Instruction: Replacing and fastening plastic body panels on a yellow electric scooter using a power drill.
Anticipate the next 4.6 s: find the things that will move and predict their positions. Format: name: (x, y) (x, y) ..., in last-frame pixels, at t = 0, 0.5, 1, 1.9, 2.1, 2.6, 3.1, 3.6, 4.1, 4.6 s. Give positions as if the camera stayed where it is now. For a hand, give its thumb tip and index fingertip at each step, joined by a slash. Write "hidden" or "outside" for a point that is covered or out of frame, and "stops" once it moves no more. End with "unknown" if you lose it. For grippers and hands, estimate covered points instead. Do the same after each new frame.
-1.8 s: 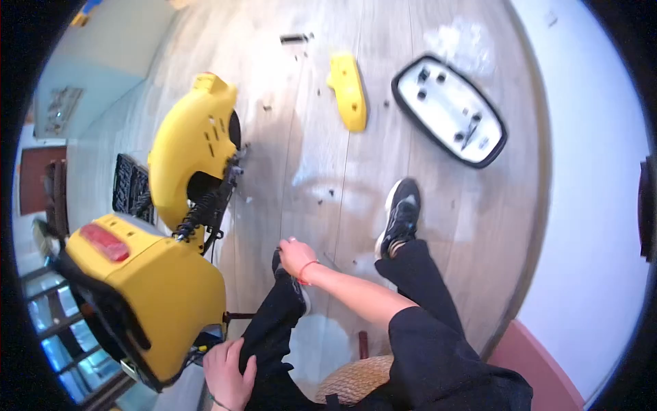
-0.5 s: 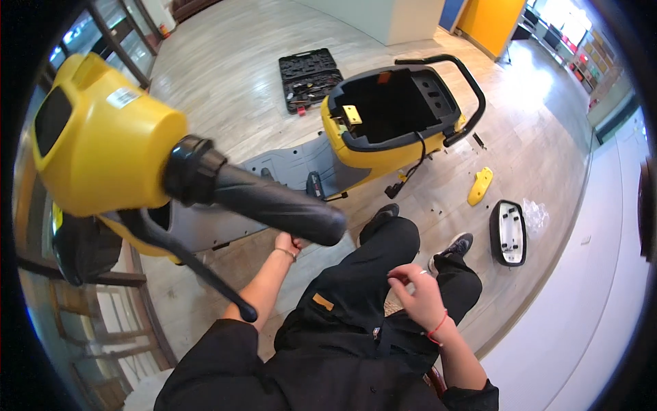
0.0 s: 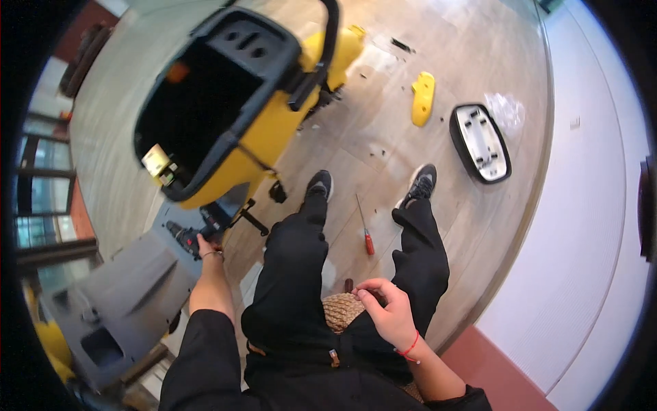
black cordless power drill: (193, 234) (208, 280) (368, 392) outside outside outside outside outside (457, 340) (388, 177)
metal screwdriver bit: hidden hidden hidden (310, 369) (299, 379) (320, 398) (367, 316) (359, 303) (335, 256) (295, 177)
left hand: (196, 231)/(208, 235) (198, 282)/(208, 279) (349, 392)/(357, 368) (289, 350)/(329, 344) (298, 373)/(341, 371) (337, 406)/(380, 399) outside/(378, 375) (344, 365)/(365, 340) (417, 295)/(399, 270) (351, 163)/(350, 165)
right hand: (362, 294)/(359, 288) (339, 266)/(335, 257) (357, 373)/(327, 363) (362, 391)/(358, 377) (366, 392)/(364, 384) (375, 387)/(380, 374) (371, 400)/(365, 387) (370, 394)/(363, 370) (392, 355)/(359, 340) (361, 188)/(351, 184)

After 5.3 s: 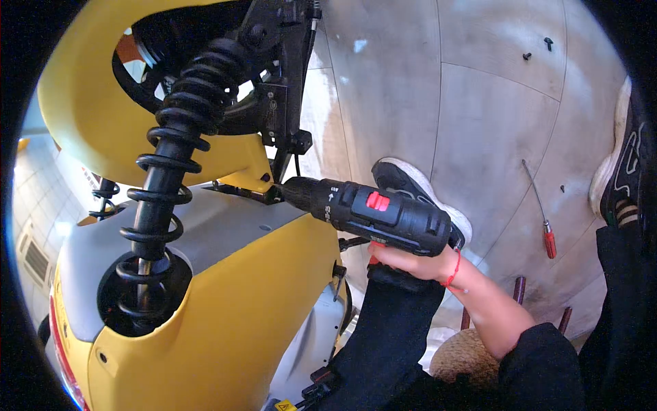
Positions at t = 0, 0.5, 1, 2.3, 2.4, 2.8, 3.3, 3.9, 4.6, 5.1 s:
black cordless power drill: (378, 218) (377, 211) (378, 214) (375, 214) (376, 215) (385, 197) (382, 207) (504, 245) hidden hidden
metal screwdriver bit: (275, 186) (275, 180) (277, 182) (273, 182) (274, 182) (269, 179) (271, 180) (430, 98) hidden hidden
right hand: (372, 256)/(367, 234) (371, 244)/(369, 240) (370, 247)/(371, 247) (380, 246)/(370, 220) (381, 241)/(368, 216) (396, 183)/(379, 165) (399, 193)/(378, 174) (475, 267)/(485, 256) unknown

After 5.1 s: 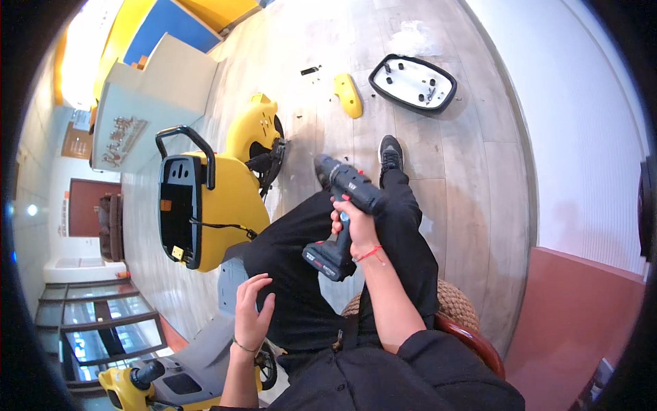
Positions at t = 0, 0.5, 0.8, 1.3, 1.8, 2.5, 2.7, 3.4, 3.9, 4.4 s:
black cordless power drill: (345, 203) (451, 82) (402, 119) (372, 144) (374, 144) (375, 144) (376, 144) (368, 135) stops
metal screwdriver bit: (369, 101) (408, 31) (366, 110) (342, 152) (345, 158) (346, 161) (345, 161) (342, 150) stops
left hand: (272, 297)/(268, 282) (346, 239)/(350, 222) (372, 216)/(377, 208) (331, 176)/(334, 177) (272, 144)/(272, 142) (275, 136)/(269, 134) (276, 140)/(269, 138) (271, 137)/(269, 134) (270, 136)/(269, 135) (274, 136)/(276, 134)
right hand: (338, 201)/(337, 200) (438, 75)/(433, 75) (394, 126)/(398, 129) (368, 149)/(370, 150) (374, 147)/(380, 148) (378, 146)/(385, 140) (378, 146)/(386, 140) (382, 137)/(380, 130) (372, 146)/(369, 140) (370, 158)/(367, 153)

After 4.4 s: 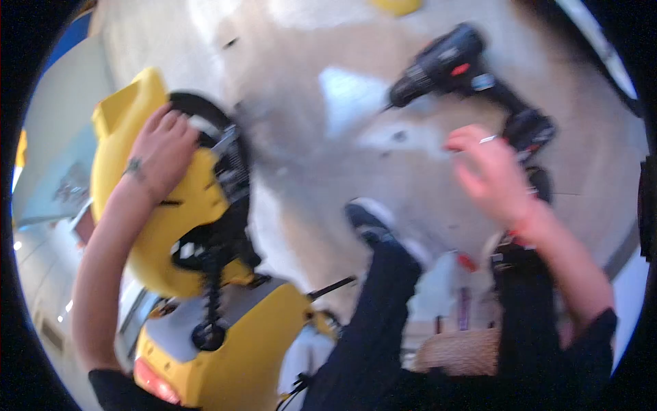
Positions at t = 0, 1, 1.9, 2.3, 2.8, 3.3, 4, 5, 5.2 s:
small yellow plastic cover panel: (396, 5) outside (263, 186) (235, 191) (240, 207) (235, 205) (239, 199) (320, 131) (321, 100)
left hand: (185, 144)/(187, 135) outside (339, 359)/(312, 330) outside outside stops
right hand: (462, 159)/(455, 145) (497, 119)/(498, 94) (261, 232)/(277, 174) (231, 243)/(250, 177) (238, 257)/(252, 193) (235, 254)/(246, 191) (238, 252)/(250, 188) (310, 168)/(352, 117) (316, 144)/(344, 99)

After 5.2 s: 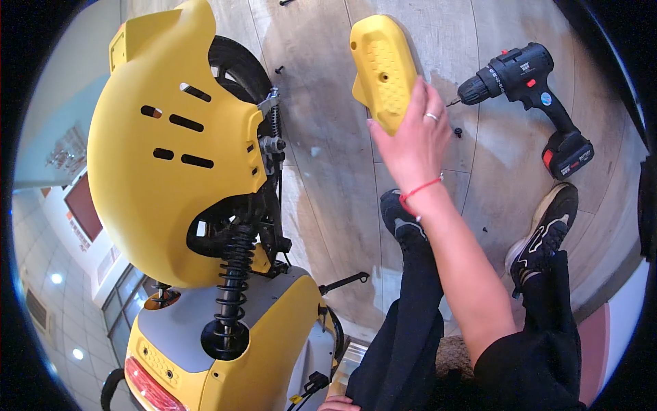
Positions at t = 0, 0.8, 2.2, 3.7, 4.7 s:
small yellow plastic cover panel: (386, 80) (376, 98) stops
right hand: (372, 126)/(413, 84) (430, 159)/(431, 151) (259, 180)/(259, 170) (253, 179)/(256, 171) (254, 180)/(258, 178)

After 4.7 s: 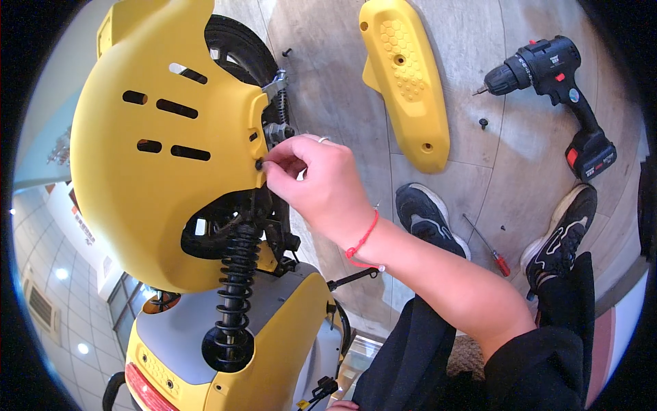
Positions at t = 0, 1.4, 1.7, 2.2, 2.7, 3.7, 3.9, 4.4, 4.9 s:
small black screw: (260, 164) hidden hidden hidden hidden (494, 133) stops
right hand: (271, 167)/(276, 165) (269, 172)/(277, 163) (270, 177)/(272, 162) (278, 177)/(271, 162) (449, 142)/(453, 134) unknown

